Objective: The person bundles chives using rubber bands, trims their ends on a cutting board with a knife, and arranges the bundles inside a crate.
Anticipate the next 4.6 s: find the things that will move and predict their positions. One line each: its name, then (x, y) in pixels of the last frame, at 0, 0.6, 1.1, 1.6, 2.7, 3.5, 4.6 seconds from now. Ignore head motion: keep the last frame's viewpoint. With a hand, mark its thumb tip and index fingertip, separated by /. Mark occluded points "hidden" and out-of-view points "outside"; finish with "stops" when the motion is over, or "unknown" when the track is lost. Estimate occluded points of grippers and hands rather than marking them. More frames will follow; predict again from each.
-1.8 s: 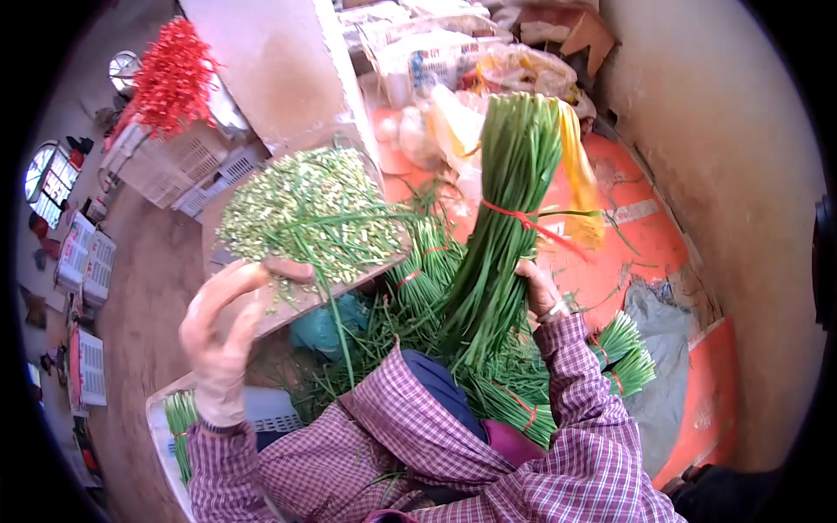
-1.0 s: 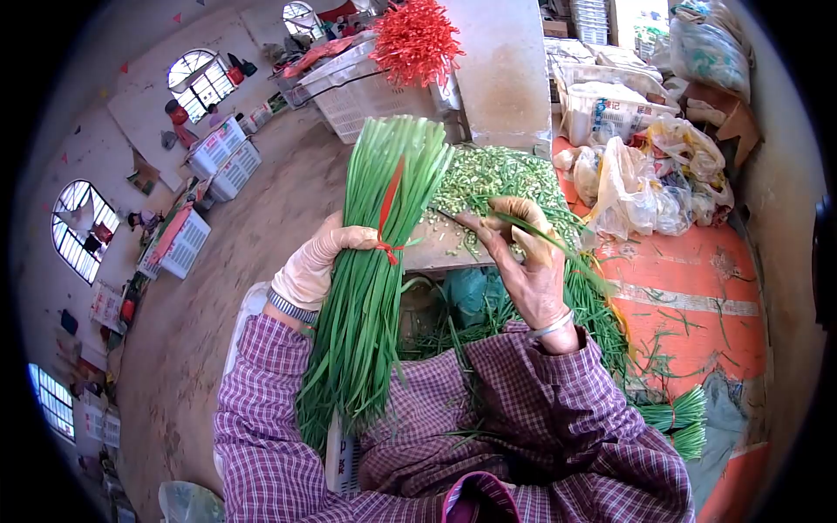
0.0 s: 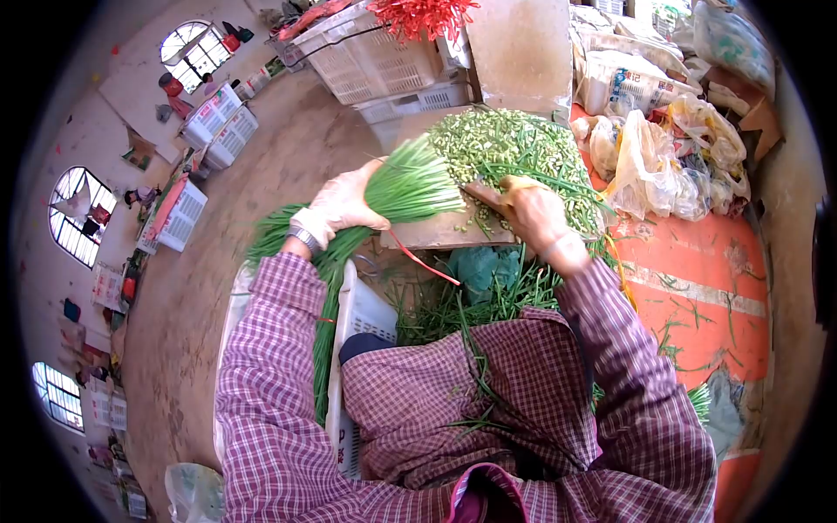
chive bundle tied with red band: (353, 220) (368, 224) (368, 228) (367, 230) (374, 227) (370, 242) (315, 255)
knife with wooden handle: (471, 191) (497, 164) (498, 198) (489, 211) (474, 198) (430, 207) (430, 207)
left hand: (383, 224)/(382, 160) (456, 225)/(432, 149) (461, 220)/(444, 171) (460, 219)/(445, 173) (461, 214)/(447, 189) (454, 261)/(461, 261) (342, 266)/(349, 247)
right hand: (501, 201)/(502, 195) (523, 207)/(520, 200) (517, 249)/(523, 235) (508, 251)/(518, 254) (486, 227)/(493, 228) (443, 198)/(423, 169) (364, 268)/(378, 267)

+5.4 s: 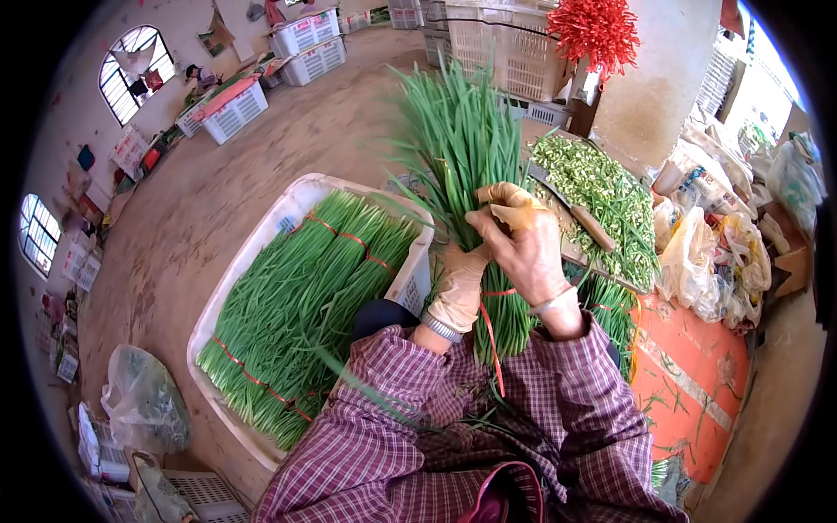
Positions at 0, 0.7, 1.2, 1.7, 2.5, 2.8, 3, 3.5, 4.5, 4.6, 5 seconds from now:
chive bundle tied with red band: (477, 203) (487, 204) (489, 198) (505, 197) (514, 219) (509, 221) (517, 206) (519, 221) (442, 319) (451, 324) (460, 339)
left hand: (494, 236)/(481, 217) (515, 246)/(495, 216) (491, 243)/(488, 220) (517, 258)/(502, 232) (532, 263)/(516, 241) (531, 260)/(517, 236) (528, 261)/(516, 238) (518, 234)/(516, 215) (426, 346)/(428, 318) (441, 356)/(440, 328) (440, 359)/(440, 339)
right hand: (477, 219)/(483, 218) (495, 217)/(504, 215) (484, 214)/(493, 220) (506, 252)/(497, 250) (599, 157)/(596, 152) (545, 219)/(542, 235) (466, 220)/(470, 226) (593, 211)/(612, 183) (598, 309)/(599, 297) (560, 337)/(561, 320) (502, 339)/(498, 336)

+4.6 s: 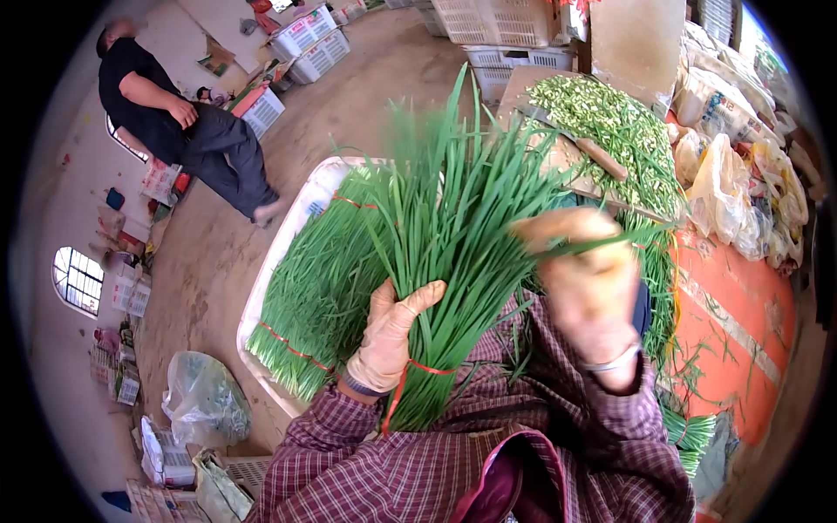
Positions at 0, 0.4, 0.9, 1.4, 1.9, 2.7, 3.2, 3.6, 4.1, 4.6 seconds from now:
chive bundle tied with red band: (442, 259) (460, 275) (466, 277) (460, 271) (542, 254) (479, 265) (474, 266) (469, 262) (471, 261) (481, 261)
left hand: (433, 290)/(434, 265) (439, 296)/(443, 279) (456, 302)/(456, 278) (459, 303)/(456, 276) (535, 288)/(523, 225) (474, 305)/(468, 259) (460, 285)/(475, 265) (456, 284)/(466, 267) (454, 299)/(464, 277) (453, 287)/(464, 271)
right hand: (535, 252)/(533, 233) (498, 270)/(494, 268) (488, 247)/(496, 244) (582, 180)/(564, 184) (492, 311)/(497, 286) (508, 329)/(520, 310) (496, 275)/(514, 266) (489, 296)/(498, 299) (470, 343)/(484, 350) (682, 316)/(676, 310)

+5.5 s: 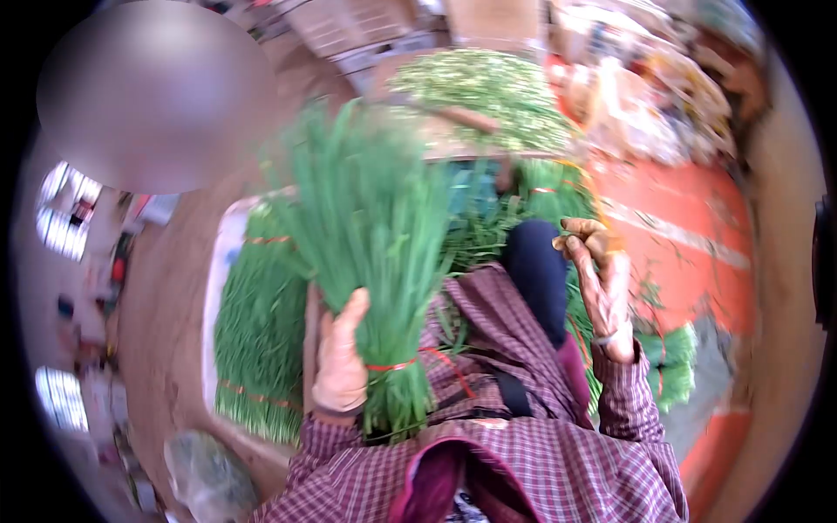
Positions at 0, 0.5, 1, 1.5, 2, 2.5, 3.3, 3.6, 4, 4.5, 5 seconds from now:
chive bundle tied with red band: (379, 261) (349, 266) (353, 267) (354, 266) (355, 266) (368, 272) (371, 274) (367, 272) (380, 263) (386, 267) (393, 262)
left hand: (359, 298)/(359, 271) (335, 302)/(347, 282) (345, 297)/(358, 279) (351, 301)/(357, 282) (340, 294)/(358, 277) (345, 314)/(355, 288) (349, 301)/(366, 291) (348, 309)/(361, 289) (349, 309)/(365, 288) (384, 302)/(377, 278) (396, 303)/(386, 277)
right hand: (570, 245)/(563, 244) (390, 277)/(376, 266) (359, 244)/(376, 237) (414, 144)/(413, 159) (360, 252)/(374, 243) (377, 230)/(382, 227) (360, 279)/(372, 274) (368, 283)/(379, 284) (363, 349)/(354, 344) (393, 175)/(386, 187) (320, 155)/(346, 147)

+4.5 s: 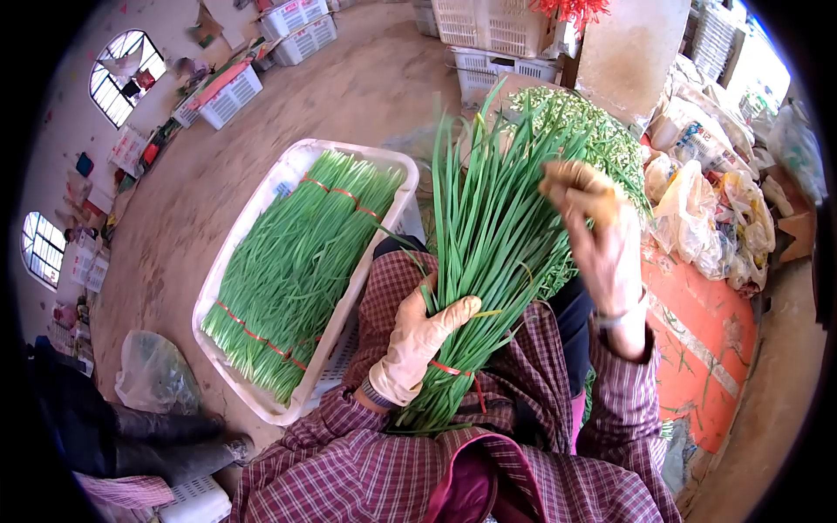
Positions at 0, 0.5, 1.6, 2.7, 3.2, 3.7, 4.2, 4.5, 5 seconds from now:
chive bundle tied with red band: (477, 268) (489, 267) (445, 258) (457, 261) (460, 262) (457, 263) (458, 263) (455, 265) (459, 271)
left hand: (466, 299)/(461, 274) (482, 305)/(472, 277) (415, 282)/(418, 260) (432, 284)/(430, 258) (435, 284)/(435, 263) (436, 285)/(438, 266) stops
right hand: (554, 197)/(538, 203) (479, 141)/(494, 145) (554, 232)/(552, 223) (565, 174)/(547, 183) (499, 214)/(504, 230) (512, 237)/(508, 241) (506, 234)/(509, 227) (509, 249)/(513, 249) (480, 297)/(487, 289)

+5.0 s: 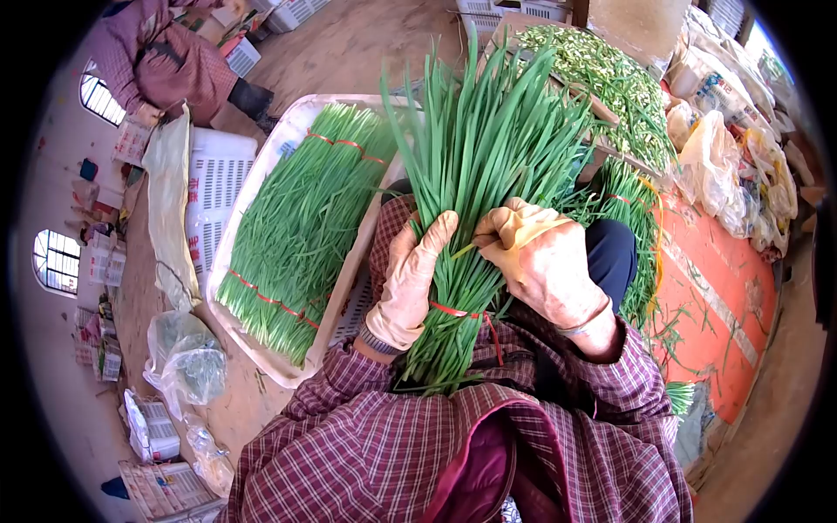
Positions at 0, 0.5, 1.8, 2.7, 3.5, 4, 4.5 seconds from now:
chive bundle tied with red band: (468, 209) (473, 209) (458, 226) (345, 125) (303, 125) (286, 134) (280, 137)
left hand: (442, 220)/(450, 203) (444, 220)/(455, 204) (454, 221)/(464, 208) (337, 118)/(375, 98) (343, 125)/(348, 101) (294, 131)/(305, 108) (317, 134)/(304, 112)
right hand: (493, 238)/(500, 228) (483, 252)/(480, 230) (502, 260)/(504, 282) (554, 164)/(533, 172) (432, 186)/(443, 186) (456, 221)/(464, 215) (423, 205)/(441, 208)

